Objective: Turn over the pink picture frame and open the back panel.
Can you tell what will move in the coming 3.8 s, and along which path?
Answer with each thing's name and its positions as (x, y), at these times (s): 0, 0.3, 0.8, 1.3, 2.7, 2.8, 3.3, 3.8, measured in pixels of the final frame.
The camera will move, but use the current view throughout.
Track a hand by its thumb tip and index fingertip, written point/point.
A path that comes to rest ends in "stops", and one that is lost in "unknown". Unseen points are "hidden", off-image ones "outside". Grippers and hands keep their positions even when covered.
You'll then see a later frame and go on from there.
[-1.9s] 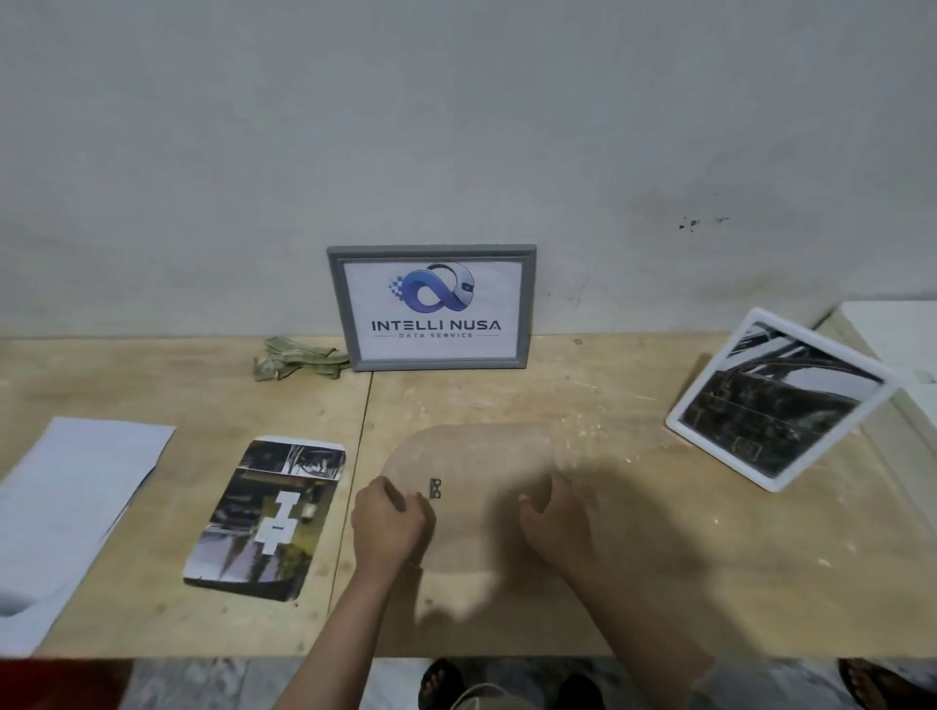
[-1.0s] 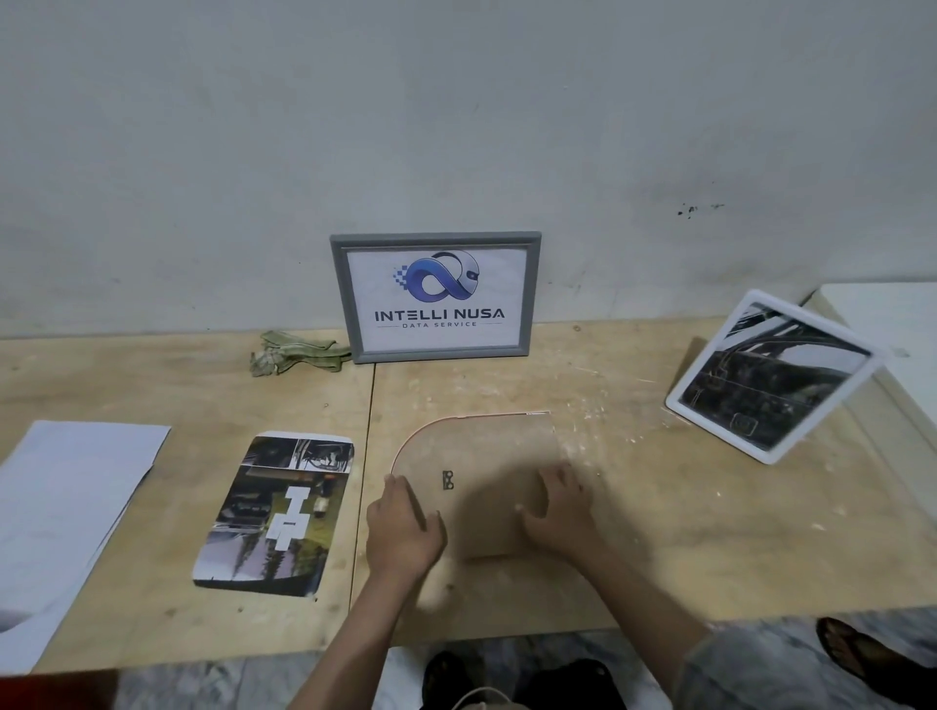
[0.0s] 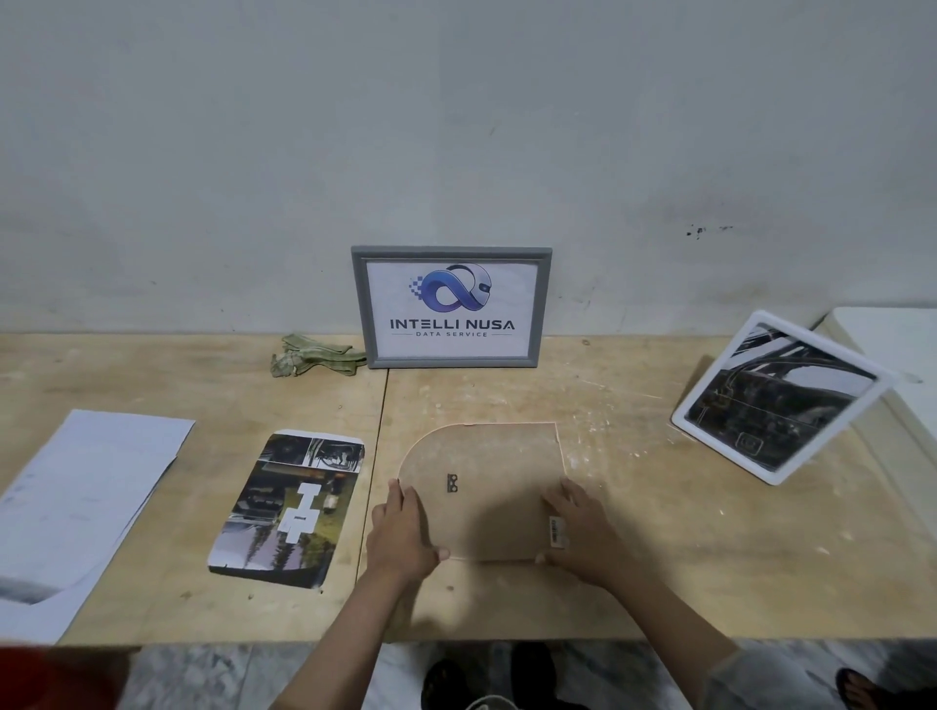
pink arched picture frame: (485, 492) (485, 492) (485, 492) (485, 492) (490, 492) (486, 485) (474, 414) (426, 391)
arched brown backing board: (485, 492) (484, 490) (488, 486) (488, 486) (493, 490) (489, 484) (479, 409) hidden
left hand: (450, 547)/(409, 483) (439, 539)/(414, 491) (432, 518)/(421, 472) (438, 533)/(441, 442) (425, 490)/(420, 499) (419, 481)/(424, 488) (393, 398)/(394, 399) (330, 369)/(334, 413)
right hand: (534, 554)/(545, 482) (540, 553)/(544, 487) (545, 548)/(543, 489) (549, 542)/(528, 462) (525, 520)/(553, 478) (522, 506)/(552, 474) (505, 464)/(497, 422) (488, 366)/(483, 384)

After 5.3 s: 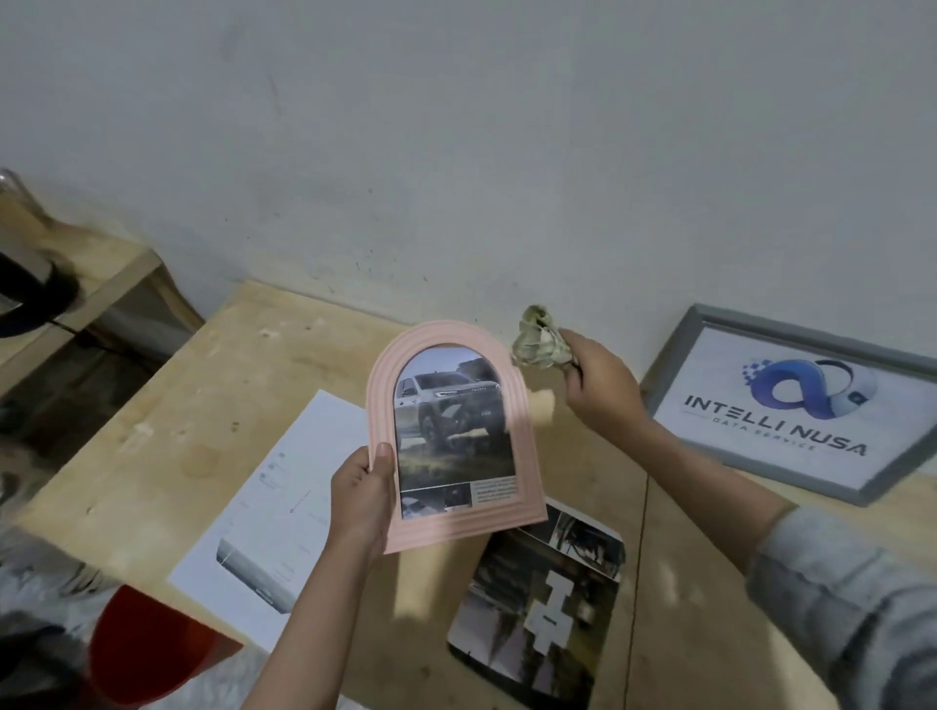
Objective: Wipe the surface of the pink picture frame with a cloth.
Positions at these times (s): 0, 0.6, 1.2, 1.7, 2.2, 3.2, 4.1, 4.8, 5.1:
pink arched picture frame: (454, 435) (622, 421) (754, 424) (819, 435) (831, 484) (914, 432) (868, 418) (919, 481) (886, 455)
crumpled green cloth: (540, 341) (686, 429) outside outside outside outside (908, 665) outside (876, 555)
left hand: (384, 438)/(398, 464) (529, 414)/(544, 433) (635, 408)/(643, 450) (687, 408)/(696, 453) (714, 441)/(716, 476) (758, 397)/(754, 454) (722, 389)/(735, 437) (792, 418)/(737, 455) (728, 399)/(763, 433)
right hand: (572, 366)/(556, 330) (720, 455)/(692, 395) outside/(872, 510) (903, 506)/(893, 441) outside/(919, 636) (923, 611)/(862, 560) (893, 620)/(814, 549) outside (863, 549)/(797, 446)

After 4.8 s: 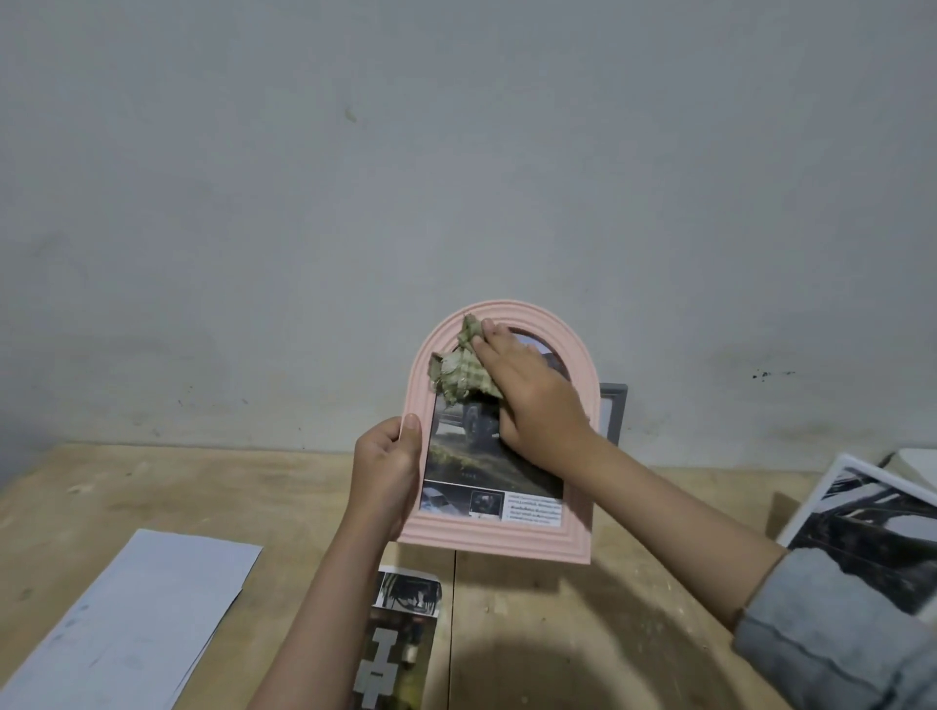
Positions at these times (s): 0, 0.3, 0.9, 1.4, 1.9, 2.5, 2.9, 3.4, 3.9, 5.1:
pink arched picture frame: (498, 432) (482, 423) (442, 415) (439, 422) (407, 432) (408, 475) (357, 442) (290, 416) (276, 414) (344, 452)
crumpled green cloth: (464, 367) (429, 456) (466, 383) (398, 492) (409, 521) (380, 375) (404, 339) (400, 416) (442, 435) (309, 336)
left hand: (415, 411)/(420, 450) (395, 413)/(420, 429) (357, 404)/(350, 447) (353, 412)/(353, 463) (323, 426)/(323, 471) (331, 449)/(327, 484) (274, 441)/(285, 464) (208, 434)/(208, 464) (203, 439)/(214, 452) (276, 464)/(276, 481)
right hand: (519, 406)/(482, 346) (482, 480)/(427, 427) (505, 402)/(476, 359) (454, 517)/(389, 465) (419, 506)/(388, 491) (421, 395)/(370, 354) (429, 377)/(397, 318) (398, 457)/(379, 401) (450, 466)/(432, 412) (332, 387)/(292, 330)

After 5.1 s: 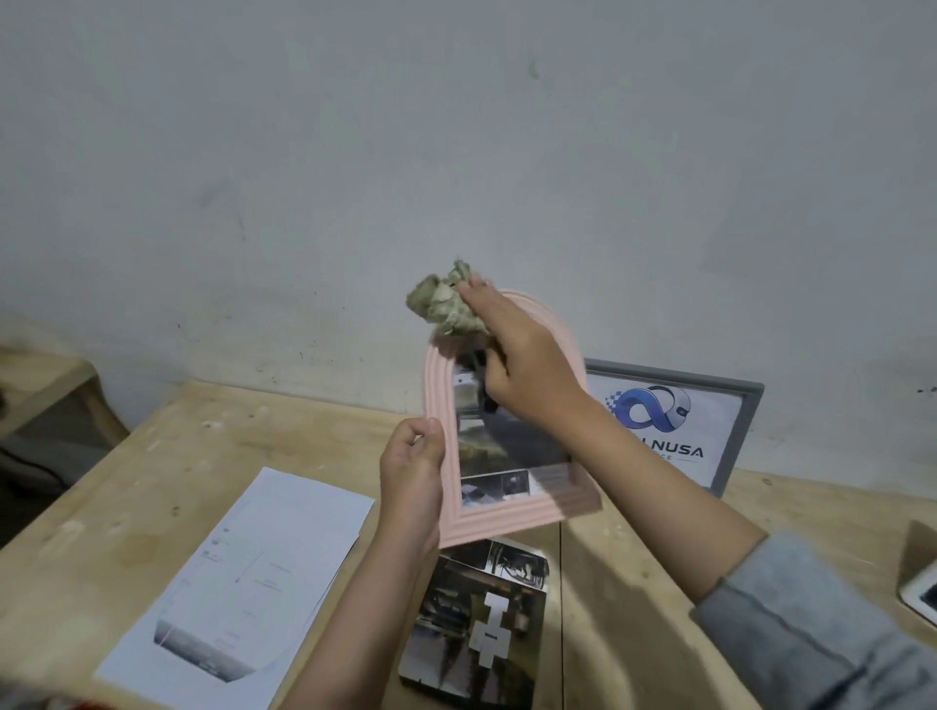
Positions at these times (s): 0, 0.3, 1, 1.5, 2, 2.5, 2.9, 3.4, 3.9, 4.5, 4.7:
pink arched picture frame: (507, 419) (496, 414) (488, 423) (410, 405) (359, 447) (392, 461) (515, 461) (786, 497) (871, 450) (847, 447) (844, 448)
crumpled green cloth: (447, 300) (401, 380) (413, 497) (453, 541) (466, 453) (444, 453) (427, 453) stops
left hand: (438, 423)/(443, 439) (402, 414)/(425, 428) (414, 425)/(419, 423) (340, 437)/(350, 436) (295, 478)/(307, 474) (325, 484)/(340, 478) (449, 464)/(463, 460) (696, 483)/(697, 485) (779, 439)/(783, 446) (773, 438)/(774, 446) (779, 446)/(771, 450)
right hand: (500, 353)/(468, 291) (455, 418)/(411, 363) (442, 516)/(404, 474) (473, 520)/(448, 516) (480, 453)/(458, 439) (461, 451)/(451, 433) (581, 449)/(571, 469) (842, 503)/(832, 483) (927, 461)/(929, 445) (893, 462)/(895, 447) (884, 471)/(910, 450)

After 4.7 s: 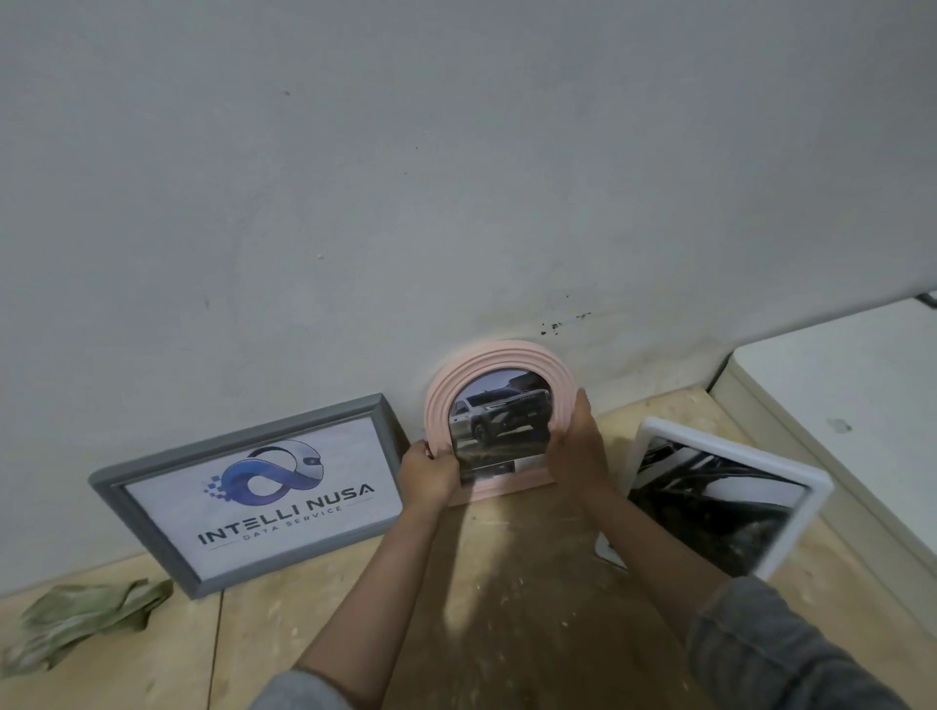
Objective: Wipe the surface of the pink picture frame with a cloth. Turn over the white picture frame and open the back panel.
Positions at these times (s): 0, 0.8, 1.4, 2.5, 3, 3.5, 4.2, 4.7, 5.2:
white rectangular picture frame: (714, 508) (667, 491) (582, 499) (459, 674) (468, 683) (458, 693) (446, 703) outside outside
dark car interior photo: (714, 508) (671, 494) hidden hidden hidden hidden hidden hidden hidden
left hand: (442, 449)/(445, 451) (642, 468)/(598, 453) (586, 466)/(581, 466) (396, 675)/(351, 648) (407, 692)/(349, 644) outside/(365, 698) (352, 695)/(344, 684) (346, 680)/(337, 677) (348, 678)/(334, 678)
right hand: (554, 427)/(577, 387) (761, 562)/(805, 548) (720, 638)/(701, 618) outside/(528, 650) outside/(517, 667) outside/(516, 650) outside/(510, 663) outside/(507, 662) outside/(523, 659)

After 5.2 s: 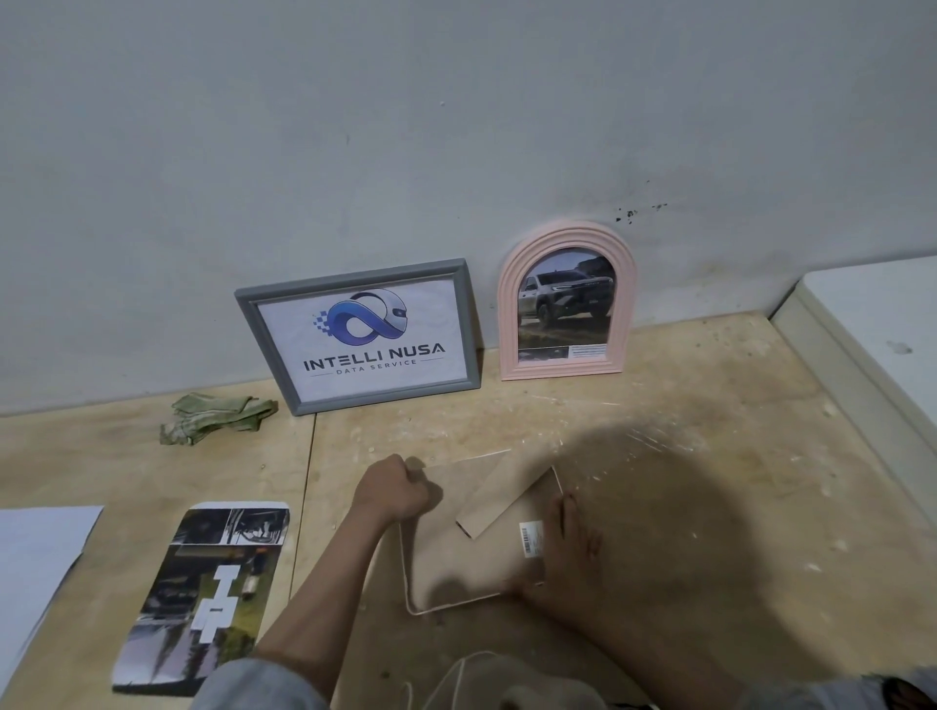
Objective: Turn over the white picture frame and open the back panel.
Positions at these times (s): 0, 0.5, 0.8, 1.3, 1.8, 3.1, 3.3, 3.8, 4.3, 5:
brown backing board with stand: (483, 528) (479, 528) (482, 527) (477, 515) (596, 497) (677, 514) stops
dark car interior photo: hidden hidden hidden (502, 631) (502, 631) (523, 536) (499, 530) (479, 510) (471, 511) (56, 589)
left hand: (416, 474)/(404, 477) (403, 476)/(400, 473) (408, 475)/(402, 471) (403, 475)/(384, 450) (577, 495)/(527, 443) (531, 530)/(490, 484) (473, 516)/(436, 488) (466, 527)/(419, 478) (426, 505)/(389, 473) (205, 562)/(189, 528)
right hand: (499, 578)/(557, 489) (487, 592)/(565, 487) (495, 586)/(572, 488) (495, 585)/(545, 465) (631, 569)/(671, 464) (562, 543)/(573, 460) (522, 532)/(532, 454) (516, 538)/(516, 468) (542, 492)/(553, 450) (354, 475)/(357, 442)

